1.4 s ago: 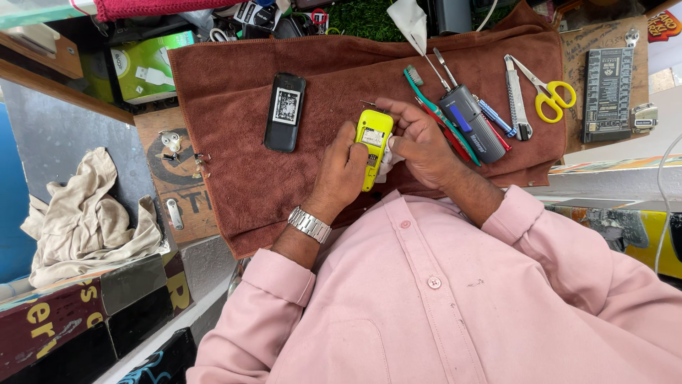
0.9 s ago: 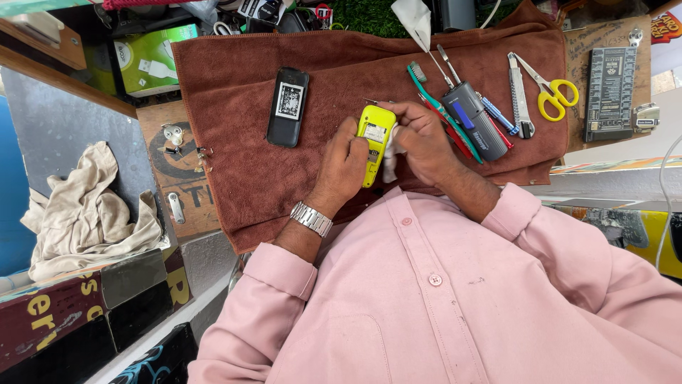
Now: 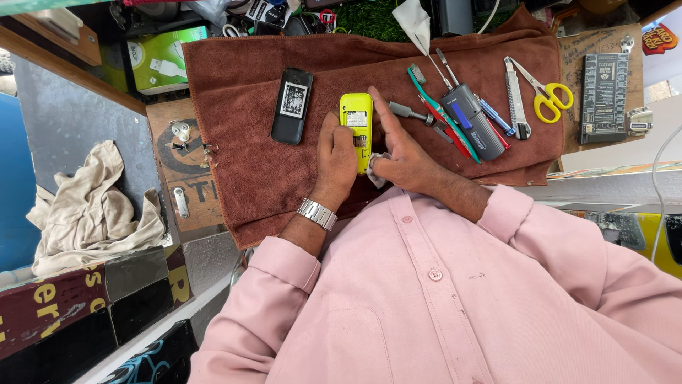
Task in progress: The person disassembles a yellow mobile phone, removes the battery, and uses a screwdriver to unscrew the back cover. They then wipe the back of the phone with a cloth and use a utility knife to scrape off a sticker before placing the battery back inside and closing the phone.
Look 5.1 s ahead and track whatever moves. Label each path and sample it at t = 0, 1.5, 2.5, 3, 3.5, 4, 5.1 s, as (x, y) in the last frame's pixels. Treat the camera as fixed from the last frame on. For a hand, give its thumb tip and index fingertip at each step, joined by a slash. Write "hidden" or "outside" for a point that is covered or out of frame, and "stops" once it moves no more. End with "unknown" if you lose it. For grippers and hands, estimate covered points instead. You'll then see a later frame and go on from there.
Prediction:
yellow mobile phone: (356, 132) (359, 133) (343, 117) stops
stained white wiping cloth: (376, 170) (380, 164) (381, 167) (380, 158) stops
left hand: (346, 128)/(354, 129) (347, 128)/(358, 127) (341, 116)/(340, 108) stops
right hand: (373, 163)/(376, 88) (377, 156)/(376, 91) (383, 146)/(381, 132) (390, 137)/(394, 118) (387, 131)/(384, 120) (385, 132)/(380, 132) (389, 129)/(390, 130)

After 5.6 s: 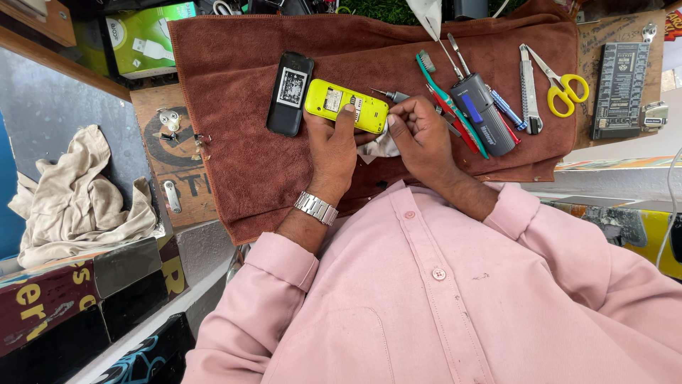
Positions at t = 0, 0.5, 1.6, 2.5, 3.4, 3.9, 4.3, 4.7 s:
yellow mobile phone: (345, 107) (344, 106) (372, 117) stops
stained white wiping cloth: (378, 147) (377, 151) (437, 62) stops
black and white phone battery: (291, 87) (291, 87) (295, 88) (350, 98) (367, 105) (372, 111) stops
gray precision screwdriver: (403, 98) (403, 98) (403, 98) (403, 98) (403, 98) (403, 98) (413, 93) (419, 88)
left hand: (350, 107)/(333, 99) (348, 107)/(331, 101) (289, 105)/(281, 70) (344, 103)/(323, 80) (361, 128)/(361, 103) (375, 135)/(374, 117) (374, 137)/(374, 117) (377, 145)/(364, 94)
right hand: (389, 119)/(393, 118) (387, 131)/(390, 126) (424, 109)/(460, 67) (418, 117)/(440, 82) (403, 120)/(404, 108) (403, 120)/(405, 108) (406, 117)/(407, 104) (409, 112)/(409, 92)

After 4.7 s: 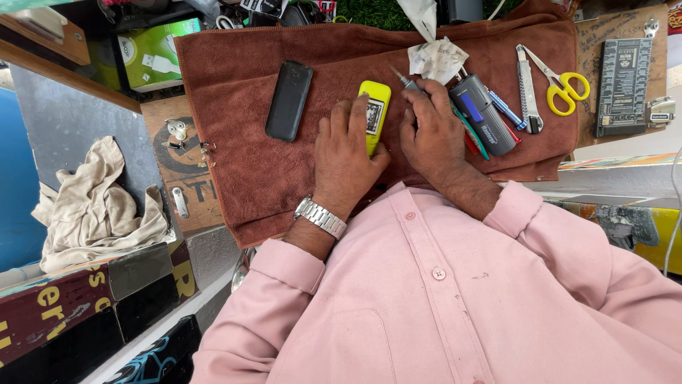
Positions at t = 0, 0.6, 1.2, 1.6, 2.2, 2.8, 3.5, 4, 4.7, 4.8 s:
yellow mobile phone: (370, 117) (380, 115) (396, 124) (334, 113) (357, 119) (346, 127) (355, 128) stops
black and white phone battery: (372, 116) (379, 108) (388, 99) (397, 117) stops
silver utility knife: (527, 91) (527, 91) (527, 91) (530, 85) (533, 76) (412, 144) (406, 133) (402, 126) stops
left hand: (377, 146)/(361, 97) (384, 133)/(387, 104) (388, 152)/(410, 113) (311, 101)/(320, 71) (357, 125)/(360, 93) (352, 150)/(355, 105) (358, 152)/(359, 110) (363, 153)/(360, 109) stops
right hand: (408, 113)/(407, 93) (405, 124)/(405, 93) (404, 121)/(408, 97) (496, 80)/(507, 65) (544, 81)/(537, 61) (400, 150)/(399, 132) (398, 138)/(387, 126) (392, 127)/(380, 119) stops

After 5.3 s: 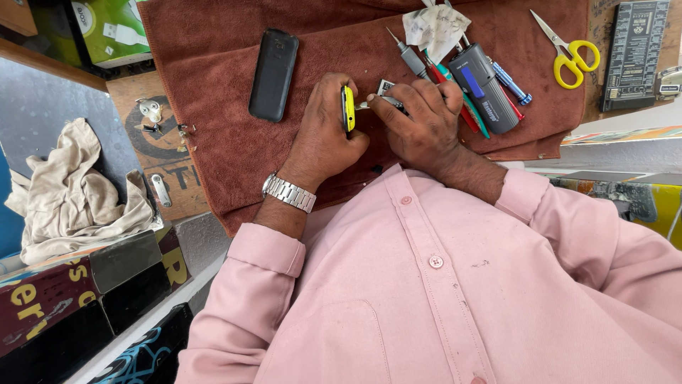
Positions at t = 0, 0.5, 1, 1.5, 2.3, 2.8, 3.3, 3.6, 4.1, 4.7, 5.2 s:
yellow mobile phone: (348, 109) (348, 108) (344, 108) (332, 97) (328, 91) (341, 103) stops
silver utility knife: (396, 105) (395, 108) (395, 97) (428, 106) (432, 127) (419, 88) stops
left hand: (356, 133)/(351, 85) (356, 132)/(351, 85) (354, 134)/(350, 83) (345, 125)/(351, 81) (334, 110)/(345, 71) (346, 128)/(350, 82) stops
right hand: (384, 106)/(372, 97) (381, 112)/(372, 103) (394, 101)/(395, 94) (416, 96)/(413, 87) (390, 132)/(386, 121) (375, 101)/(372, 98) (369, 104)/(374, 103) (375, 100)/(374, 100) stops

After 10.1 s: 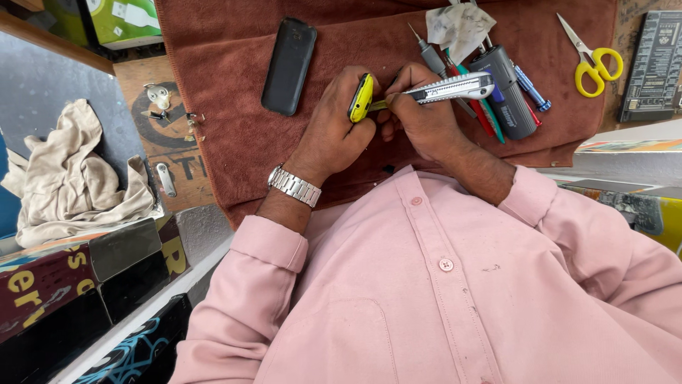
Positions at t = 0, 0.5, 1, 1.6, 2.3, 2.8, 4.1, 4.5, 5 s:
yellow mobile phone: (361, 98) (361, 98) (358, 97) (357, 96) (357, 97) (364, 102) (359, 98) (342, 92) (353, 109)
silver utility knife: (440, 91) (438, 86) (436, 85) (433, 87) (435, 86) (438, 88) (435, 91) (443, 129) (526, 39)
left hand: (361, 121)/(371, 83) (360, 121)/(369, 79) (359, 123)/(370, 84) (360, 121)/(369, 81) (360, 122)/(371, 82) (363, 126)/(371, 82) (362, 124)/(370, 82) (362, 95)/(336, 53) (366, 103)/(343, 53)
right hand: (389, 95)/(389, 96) (389, 93)/(390, 93) (388, 93)/(389, 94) (388, 93)/(389, 93) (389, 92)/(390, 92) (388, 97)/(391, 94) (389, 94)/(390, 94) (408, 104)/(427, 86) (524, 35)/(543, 26)

